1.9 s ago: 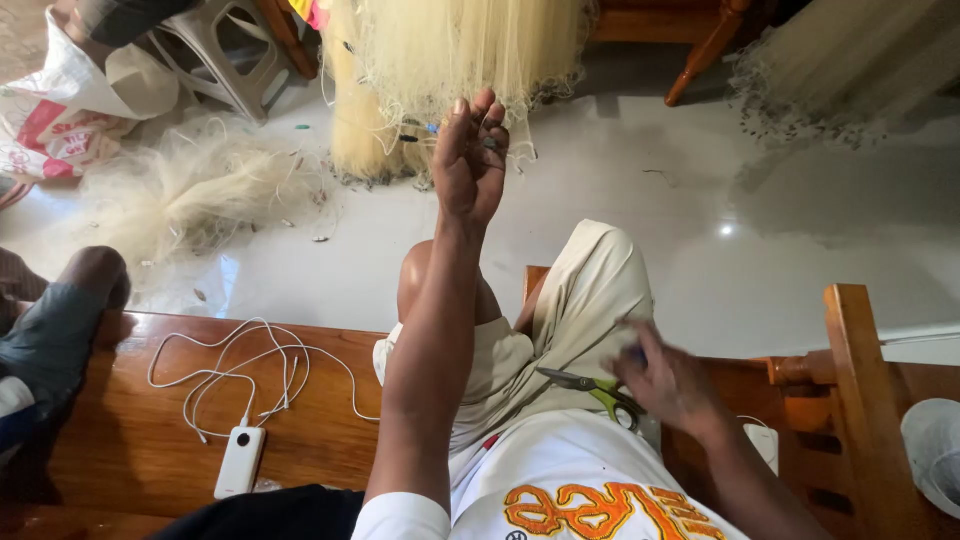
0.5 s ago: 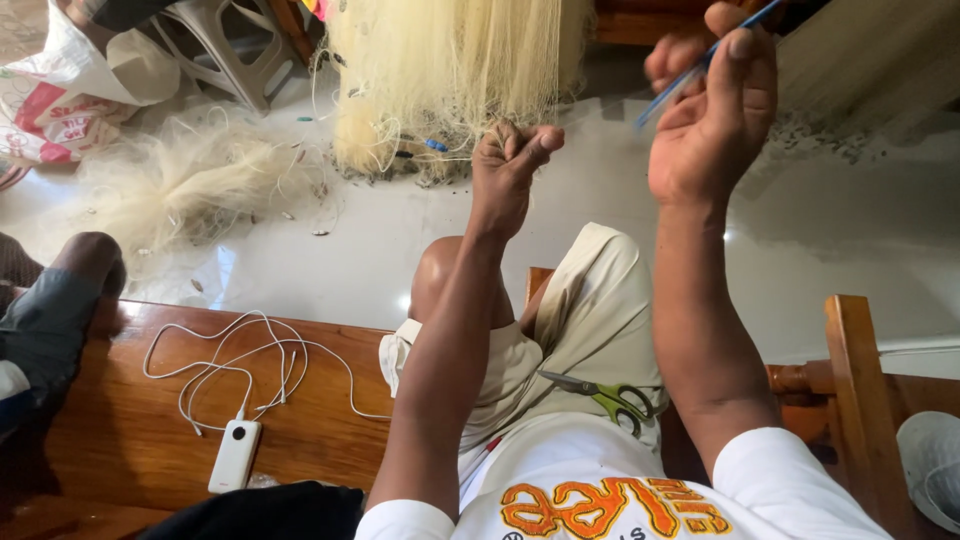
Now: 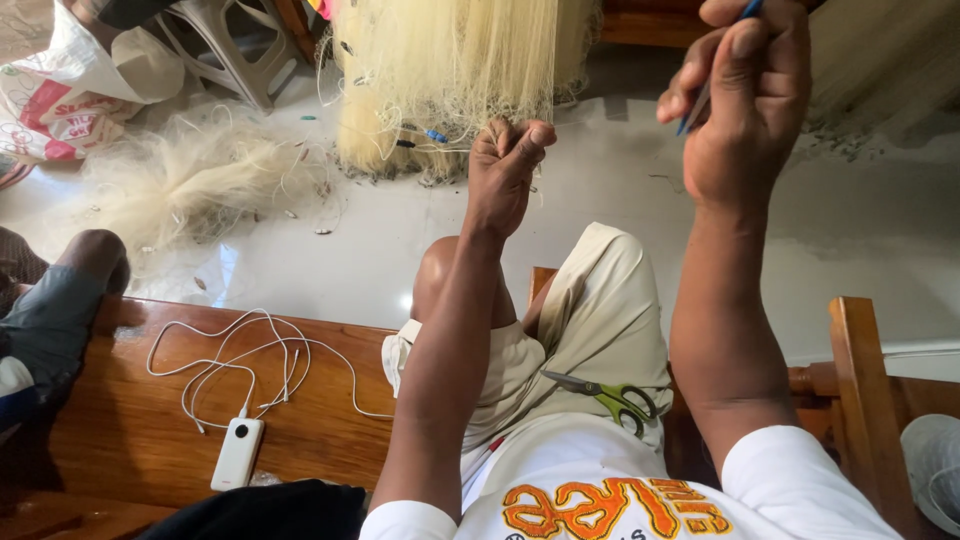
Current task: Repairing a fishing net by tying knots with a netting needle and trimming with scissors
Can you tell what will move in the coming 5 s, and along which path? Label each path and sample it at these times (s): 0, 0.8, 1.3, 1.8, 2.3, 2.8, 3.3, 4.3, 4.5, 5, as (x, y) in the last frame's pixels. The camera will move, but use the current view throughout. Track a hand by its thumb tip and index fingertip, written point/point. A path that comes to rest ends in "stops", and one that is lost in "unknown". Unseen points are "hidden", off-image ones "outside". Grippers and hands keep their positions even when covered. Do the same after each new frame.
blue netting needle: (717, 67) (820, 37) (588, 122) (597, 109) (587, 106) (582, 104) (573, 103) (574, 111) stops
left hand: (540, 135)/(501, 151) (532, 127)/(495, 147) (538, 132)/(500, 152) (532, 122)/(538, 117) (512, 122)/(526, 118) (524, 117)/(509, 137) (523, 115)/(509, 134) (527, 127)/(507, 142) (528, 128)/(508, 143) (527, 119)/(506, 143)
right hand: (745, 26)/(712, 24) (799, 26)/(790, 41) (555, 138)/(556, 120) (565, 112)/(566, 124) (556, 110)/(556, 117) (550, 107)/(551, 121) (541, 104)/(542, 120) (542, 116)/(545, 133) (545, 116)/(545, 133) (542, 116)/(541, 124)

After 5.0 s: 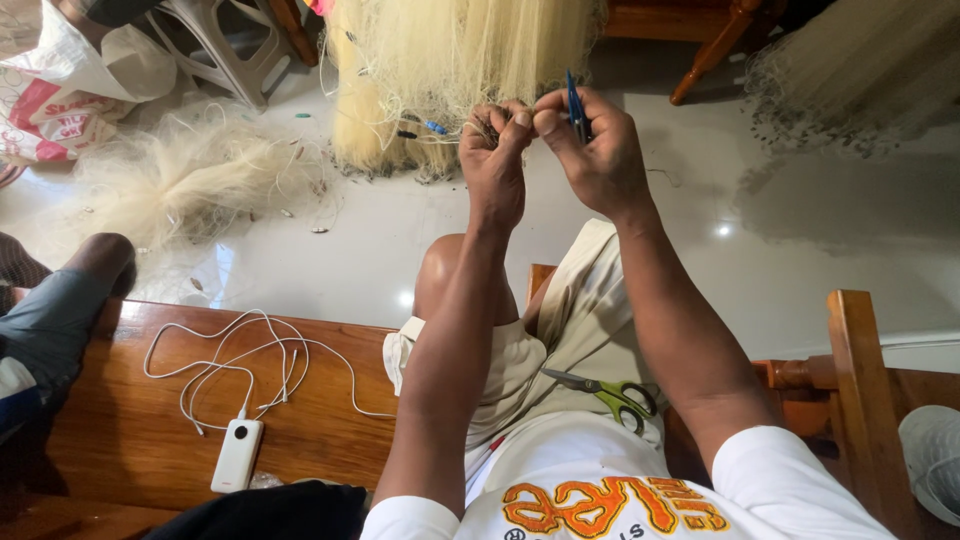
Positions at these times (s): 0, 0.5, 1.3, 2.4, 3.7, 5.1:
blue netting needle: (576, 108) (563, 88) (566, 101) (550, 166) (641, 118) (534, 321)
cream fishing net with weighted edge: (458, 72) (462, 63) (474, 67) (469, 63) (464, 64) (478, 70)
left hand: (524, 117)/(503, 141) (529, 98)/(504, 113) (548, 106)/(521, 124) (552, 102)/(525, 124) (541, 108)/(518, 128) (557, 145)/(513, 139)
right hand: (539, 114)/(539, 122) (581, 96)/(571, 91) (579, 99)/(567, 102) (552, 176)/(547, 157) (631, 132)/(624, 125) (555, 320)/(527, 306)

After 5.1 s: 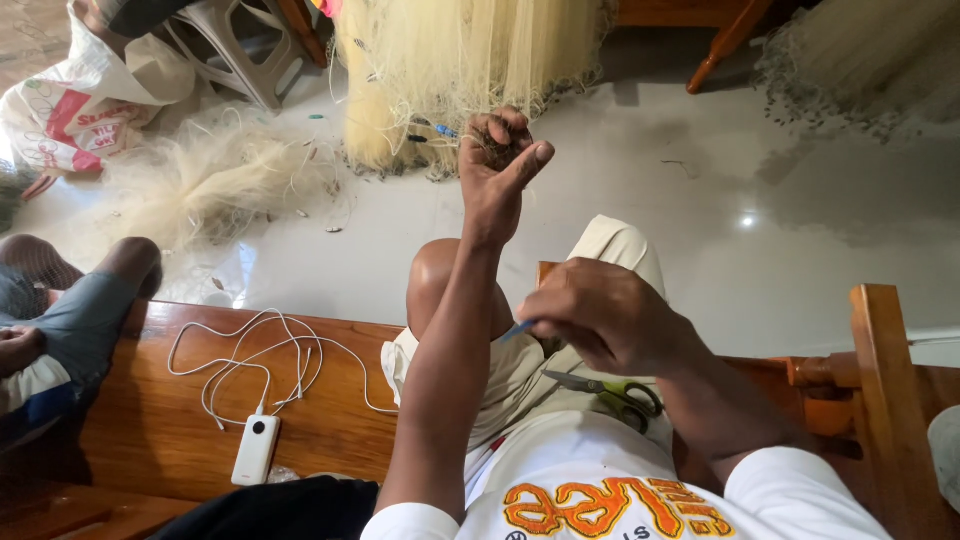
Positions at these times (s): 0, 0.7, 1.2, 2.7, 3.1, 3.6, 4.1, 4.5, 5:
blue netting needle: (521, 328) (527, 104) (513, 115) (597, 181) (509, 309) (513, 117) (514, 115) (500, 107) (658, 53)
cream fishing net with weighted edge: (466, 75) (450, 73) (449, 76) (451, 70) (445, 73) stops
left hand: (549, 148)/(505, 143) (478, 109)/(484, 124) (494, 119)/(498, 126) (492, 110)/(479, 132) (516, 133)/(474, 134) (475, 117)/(476, 129) (477, 115)/(476, 133) (483, 109)/(489, 117) (471, 102)/(481, 108)
right hand: (541, 328)/(514, 313) (535, 99)/(534, 96) (524, 115)/(523, 100) (598, 200)/(587, 189) (528, 315)/(508, 293) (529, 116)/(520, 107) (524, 113)/(519, 112) (494, 111)/(480, 92) (656, 57)/(655, 34)

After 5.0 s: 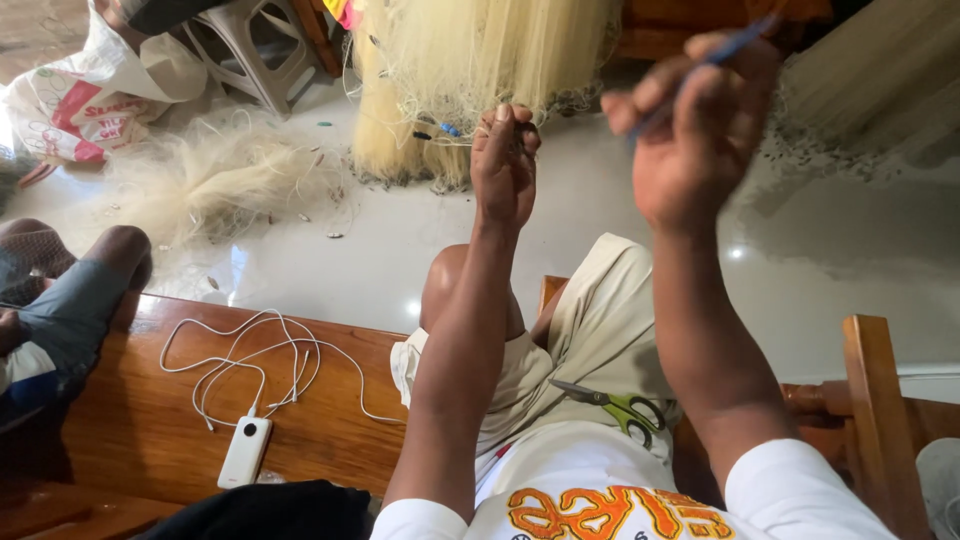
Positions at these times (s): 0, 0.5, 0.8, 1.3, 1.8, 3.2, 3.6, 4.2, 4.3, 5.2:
blue netting needle: (702, 72) (571, 223) (609, 158) (557, 104) (528, 136) (548, 115) (536, 115) (580, 50) (583, 88) (583, 45)
left hand: (502, 112)/(512, 119) (527, 112)/(509, 140) (500, 121)/(506, 116) (502, 127)/(503, 130) (504, 121)/(518, 123) (507, 112)/(505, 139) (505, 116)/(506, 137) (528, 136)/(503, 136) (526, 136)/(504, 135) (557, 143)/(535, 139)
right hand: (701, 75)/(699, 55) (570, 238)/(561, 228) (614, 177)/(605, 164) (574, 85)/(568, 97) (538, 149)/(516, 117) (564, 103)/(555, 110) (544, 115)/(541, 114) (570, 61)/(570, 57) (562, 105)/(571, 80) (558, 59)/(546, 80)

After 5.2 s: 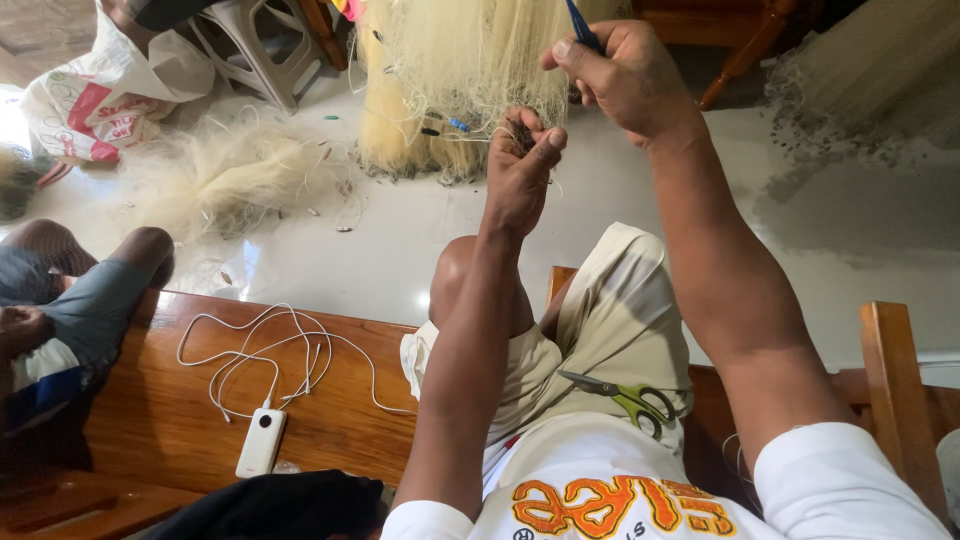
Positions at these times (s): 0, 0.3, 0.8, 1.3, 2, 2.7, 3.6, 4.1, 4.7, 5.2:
blue netting needle: (583, 30) (601, 30) (606, 180) (602, 191) (589, 180) (581, 157) (574, 134) (579, 131) (758, 170) (773, 184)
cream fishing net with weighted edge: (473, 78) (477, 77) (491, 79) (491, 72) (493, 64) (495, 67) (498, 66) stops
left hand: (559, 133)/(536, 129) (563, 139)/(541, 132) (545, 130)/(549, 119) (518, 122)/(535, 131) (509, 109)/(523, 115) (539, 139)/(521, 144) (535, 127)/(552, 140) (559, 121)/(584, 105) (573, 138)/(550, 131) (573, 128)/(542, 142)
right hand: (557, 46)/(545, 68) (571, 40)/(558, 68) (578, 180)/(568, 196) (574, 189)/(560, 197) (567, 187)/(553, 179) (592, 169)/(581, 193) (588, 125)/(580, 117) (580, 122)/(573, 113) (771, 180)/(778, 160) (766, 192)/(770, 184)

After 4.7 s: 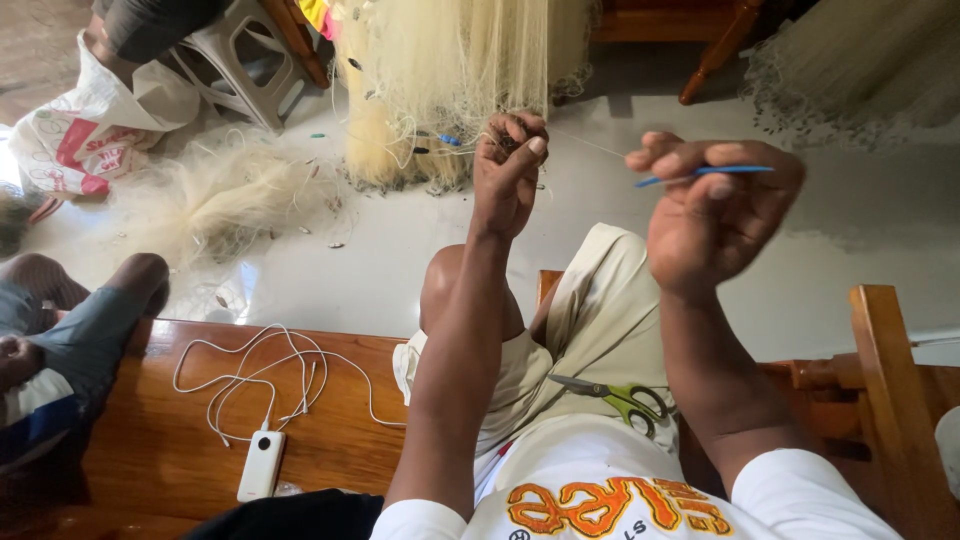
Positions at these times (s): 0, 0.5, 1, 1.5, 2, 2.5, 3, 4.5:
blue netting needle: (705, 174) (721, 186) (593, 135) (536, 132) (534, 78) (717, 188) (569, 155) (625, 210)
left hand: (540, 147)/(517, 141) (539, 138)/(510, 153) (500, 137)/(493, 144) (509, 139)/(502, 146) (519, 137)/(519, 144) (512, 150)/(497, 152) (556, 151)/(503, 152) (509, 141)/(500, 151)
right hand: (718, 183)/(724, 163) (714, 195)/(719, 186) (612, 145)/(602, 139) (550, 134)/(544, 131) (534, 90)/(530, 78) (749, 196)/(761, 185) (578, 158)/(572, 150) (612, 224)/(615, 204)

